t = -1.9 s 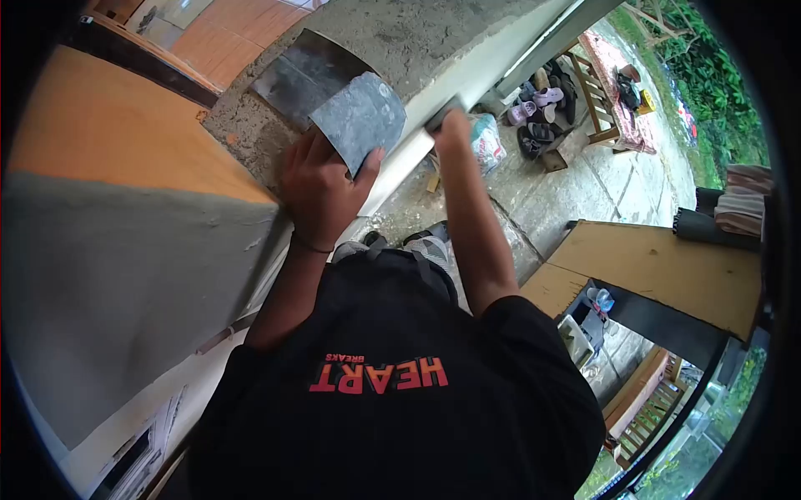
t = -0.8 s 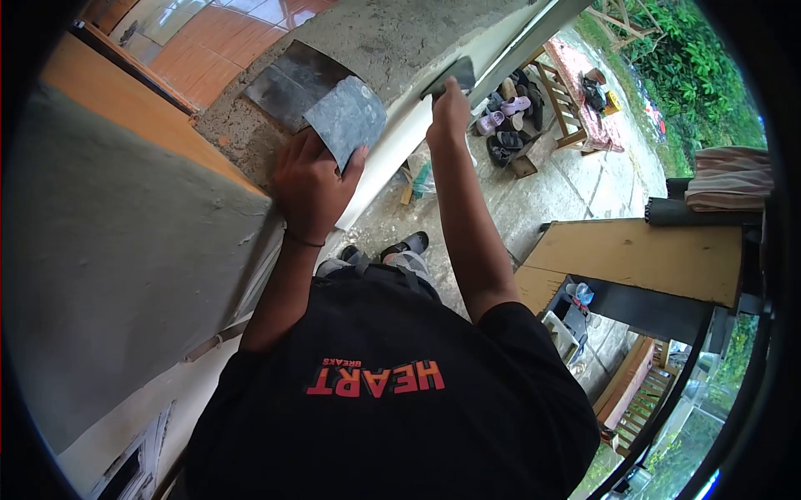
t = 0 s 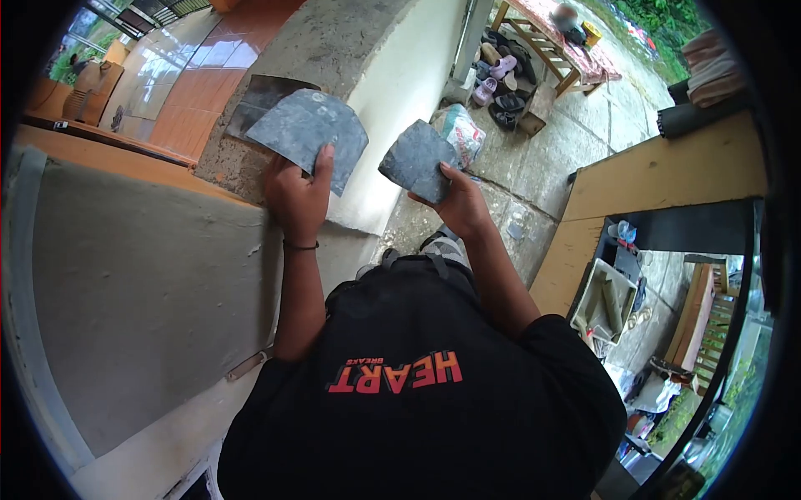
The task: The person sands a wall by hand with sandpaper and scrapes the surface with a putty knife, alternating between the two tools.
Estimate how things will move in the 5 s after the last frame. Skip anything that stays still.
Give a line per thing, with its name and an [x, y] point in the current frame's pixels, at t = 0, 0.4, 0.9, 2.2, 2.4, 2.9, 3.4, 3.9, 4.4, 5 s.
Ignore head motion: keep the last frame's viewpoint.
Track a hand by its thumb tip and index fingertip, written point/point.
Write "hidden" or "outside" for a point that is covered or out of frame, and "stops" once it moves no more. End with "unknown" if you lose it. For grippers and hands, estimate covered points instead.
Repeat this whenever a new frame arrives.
large grey sandpaper sheet with tan back: [310, 134] [377, 151] [394, 171] [317, 141] [319, 141] [325, 133] [398, 57] [394, 17] stops
small folded grey sandpaper: [419, 161] [418, 198] [394, 211] [352, 222] [362, 212] [370, 148] [382, 141] [442, 34] [422, 87] [432, 59]
left hand: [332, 151]/[320, 148] [382, 186]/[369, 204] [383, 210]/[379, 194] [317, 158]/[320, 134] [317, 157]/[320, 134] [321, 155]/[325, 130] [391, 76]/[399, 52] [399, 37]/[398, 8] [400, 36]/[392, 9] [398, 38]/[391, 9]
right hand: [447, 166]/[431, 157] [438, 189]/[422, 193] [406, 202]/[408, 219] [357, 205]/[371, 176] [363, 197]/[378, 164] [367, 150]/[368, 147] [383, 131]/[374, 140] [444, 29]/[432, 36] [421, 77]/[411, 81] [435, 51]/[424, 55]

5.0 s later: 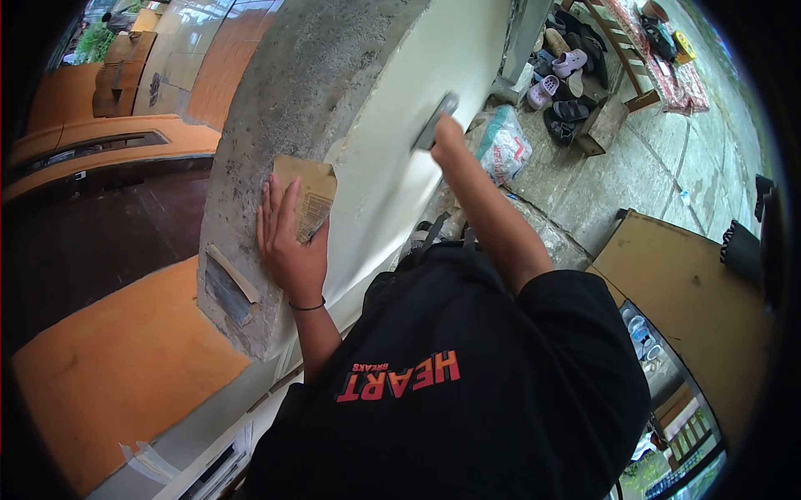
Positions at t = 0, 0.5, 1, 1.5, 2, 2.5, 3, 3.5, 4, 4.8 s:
large grey sandpaper sheet with tan back: [307, 194] [304, 179] stops
small folded grey sandpaper: [437, 120] [431, 150] [426, 176] [436, 156] [402, 89] [459, 6] [459, 9] [482, 17] [480, 49] [427, 165]
left hand: [323, 217]/[300, 179] [335, 194]/[299, 163] [335, 192]/[299, 163] [333, 192]/[297, 163] [331, 192]/[292, 164] [326, 196]/[286, 168] [323, 197]/[283, 169] unknown
right hand: [440, 109]/[427, 110] [430, 141]/[423, 143] [428, 165]/[422, 167] [433, 149]/[426, 157] [387, 141]/[407, 101] [440, 21]/[435, 25] [438, 33]/[436, 26] [466, 22]/[452, 33] [477, 40]/[459, 50] [432, 140]/[421, 145]

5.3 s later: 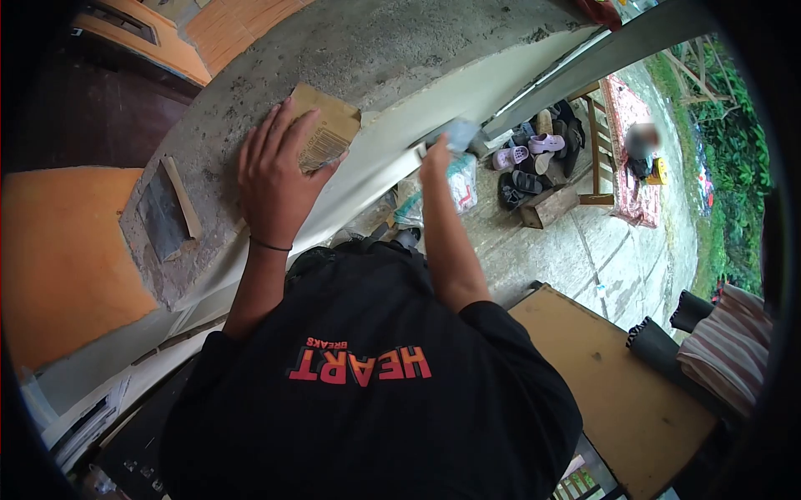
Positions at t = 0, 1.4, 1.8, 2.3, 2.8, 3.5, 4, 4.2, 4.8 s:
large grey sandpaper sheet with tan back: [323, 126] hidden hidden [604, 73] [579, 54] [577, 53] [579, 51] [575, 59] [579, 52]
small folded grey sandpaper: [454, 136] [455, 231] [544, 174] [554, 136] [507, 102] [415, 152] [445, 138] [507, 93] [562, 60]
left hand: [337, 154]/[318, 111] [466, 212]/[471, 198] [553, 167]/[548, 132] [602, 78]/[589, 66] [582, 52]/[576, 45] [581, 50]/[567, 44] [579, 47]/[575, 42] [579, 47]/[575, 44] [582, 43]/[583, 41]
right hand: [450, 134]/[435, 139] [452, 250]/[443, 227] [545, 192]/[532, 178] [566, 149]/[572, 133] [505, 114]/[514, 109] [435, 140]/[419, 138] [469, 120]/[452, 126] [515, 90]/[500, 89] [564, 63]/[556, 61]

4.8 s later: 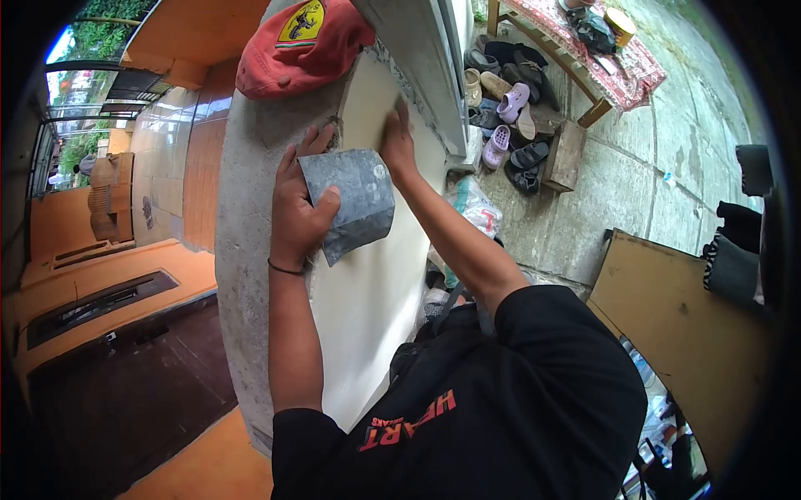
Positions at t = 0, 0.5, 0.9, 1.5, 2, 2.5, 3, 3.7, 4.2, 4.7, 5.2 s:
large grey sandpaper sheet with tan back: [349, 200] [344, 203] [341, 195] [338, 174] [336, 173] [319, 138] [322, 154] stops
small folded grey sandpaper: [399, 112] [396, 113] [395, 201] [394, 281] [412, 195] [411, 129] [397, 125] [372, 217] [372, 188] [394, 189] [401, 149]
left hand: [337, 190]/[345, 164] [327, 188]/[334, 156] [320, 185]/[323, 146] [321, 177]/[319, 152] [321, 175]/[320, 158] [309, 159]/[315, 185] [312, 161]/[316, 175] [311, 162]/[315, 176] [312, 162]/[314, 174] [317, 163]/[319, 167] [316, 163]/[319, 168]
right hand: [400, 123]/[399, 114] [387, 127]/[397, 109] [353, 190]/[367, 147] [404, 246]/[394, 250] [418, 182]/[409, 189] [411, 134]/[406, 141] [402, 131]/[392, 138] [373, 216]/[383, 201] [369, 197]/[379, 177] [398, 175]/[397, 173] [404, 145]/[400, 139]

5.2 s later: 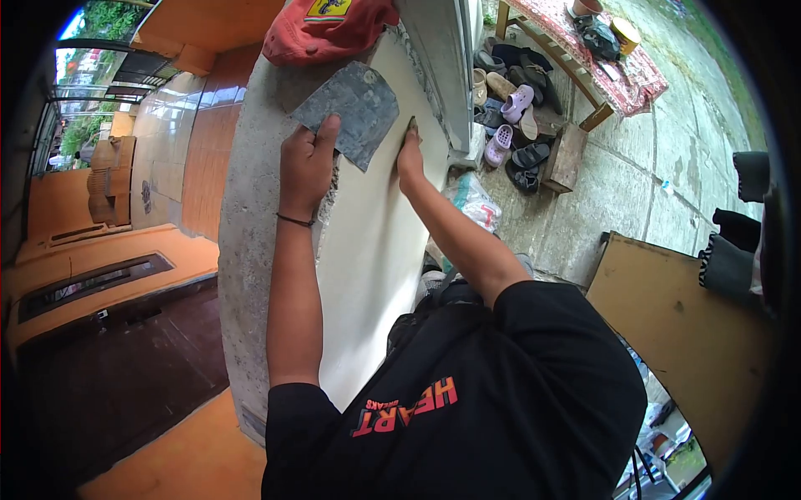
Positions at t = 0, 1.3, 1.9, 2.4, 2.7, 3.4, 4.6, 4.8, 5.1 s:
small folded grey sandpaper: [411, 130] [406, 98] [419, 174] [406, 190] [404, 111] [399, 148] [406, 207] [411, 108] [394, 201]
right hand: [414, 126]/[410, 122] [403, 111]/[398, 113] [421, 169]/[420, 185] [407, 180]/[403, 195] [401, 119]/[396, 140] [397, 159]/[400, 146] [403, 179]/[403, 184] [410, 116]/[409, 121] [398, 195]/[399, 191]

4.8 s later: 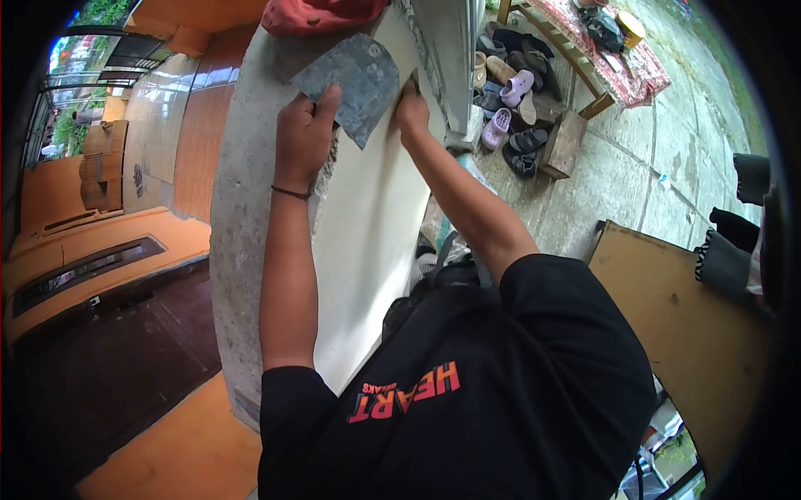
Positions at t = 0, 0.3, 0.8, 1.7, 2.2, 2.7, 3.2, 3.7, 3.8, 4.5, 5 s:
large grey sandpaper sheet with tan back: [349, 87] [350, 87] [350, 87] [350, 87] [349, 84] [350, 86] [352, 83] [350, 82] [350, 82] [338, 101] [340, 101]
small folded grey sandpaper: [412, 85] [391, 179] [389, 183] [410, 68] [418, 100] [419, 108] [412, 173] [399, 234] [412, 193] [429, 127] [422, 159]
left hand: [340, 88]/[335, 107] [338, 90]/[335, 108] [341, 88]/[337, 104] [340, 88]/[338, 101] [342, 86]/[337, 108] [342, 88]/[338, 108] [342, 90]/[340, 101] [343, 95]/[341, 102] [344, 95]/[341, 102] [319, 100]/[307, 105] [324, 90]/[313, 99]
right hand: [411, 92]/[409, 98] [396, 172]/[397, 168] [396, 172]/[394, 169] [411, 81]/[408, 83] [425, 99]/[413, 113] [424, 106]/[413, 113] [416, 163]/[408, 168] [408, 208]/[402, 212] [417, 173]/[412, 175] [425, 132]/[421, 134] [422, 159]/[416, 163]

